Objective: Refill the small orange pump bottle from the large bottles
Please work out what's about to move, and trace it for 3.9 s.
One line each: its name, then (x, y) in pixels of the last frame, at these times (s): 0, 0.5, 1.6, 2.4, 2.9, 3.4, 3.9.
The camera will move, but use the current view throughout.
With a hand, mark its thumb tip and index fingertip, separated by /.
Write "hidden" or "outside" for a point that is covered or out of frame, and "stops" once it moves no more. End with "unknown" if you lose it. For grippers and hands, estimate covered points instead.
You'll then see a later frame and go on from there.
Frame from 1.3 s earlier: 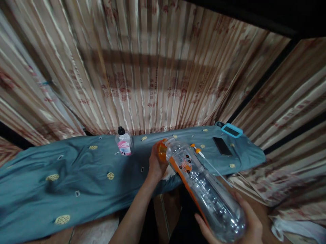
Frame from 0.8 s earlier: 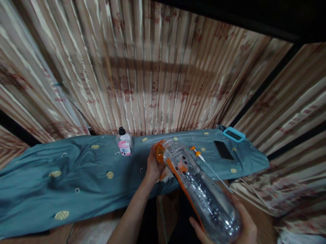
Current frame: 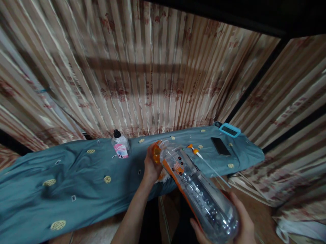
left hand: (164, 153)/(158, 144) (156, 149)/(157, 144) (165, 154)/(158, 144) stops
right hand: (197, 213)/(235, 189) (198, 212)/(228, 190) (196, 214)/(231, 194) (198, 213)/(227, 193) (196, 212)/(229, 192) (195, 213)/(228, 193) (194, 213)/(234, 195)

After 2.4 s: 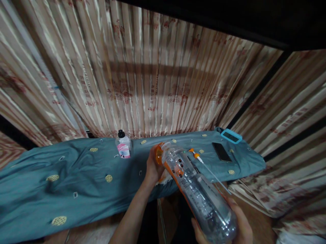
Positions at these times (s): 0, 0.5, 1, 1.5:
right hand: (199, 216)/(228, 198) (197, 215)/(231, 196) (196, 215)/(230, 197) (196, 216)/(236, 200)

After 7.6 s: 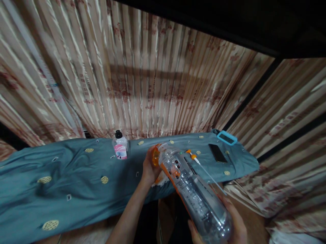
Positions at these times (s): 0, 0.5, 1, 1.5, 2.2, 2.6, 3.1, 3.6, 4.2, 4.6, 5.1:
right hand: (193, 216)/(228, 198) (193, 215)/(231, 198) (194, 215)/(227, 196) (194, 217)/(228, 200) (196, 218)/(225, 200) (198, 218)/(220, 197) (195, 219)/(220, 197) (196, 218)/(222, 198) (196, 216)/(223, 198) (194, 218)/(223, 198) (194, 217)/(228, 200)

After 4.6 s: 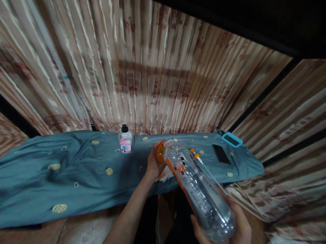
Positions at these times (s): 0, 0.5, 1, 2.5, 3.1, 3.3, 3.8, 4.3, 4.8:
right hand: (196, 214)/(228, 197) (196, 213)/(234, 199) (196, 214)/(231, 197) (194, 212)/(235, 197) stops

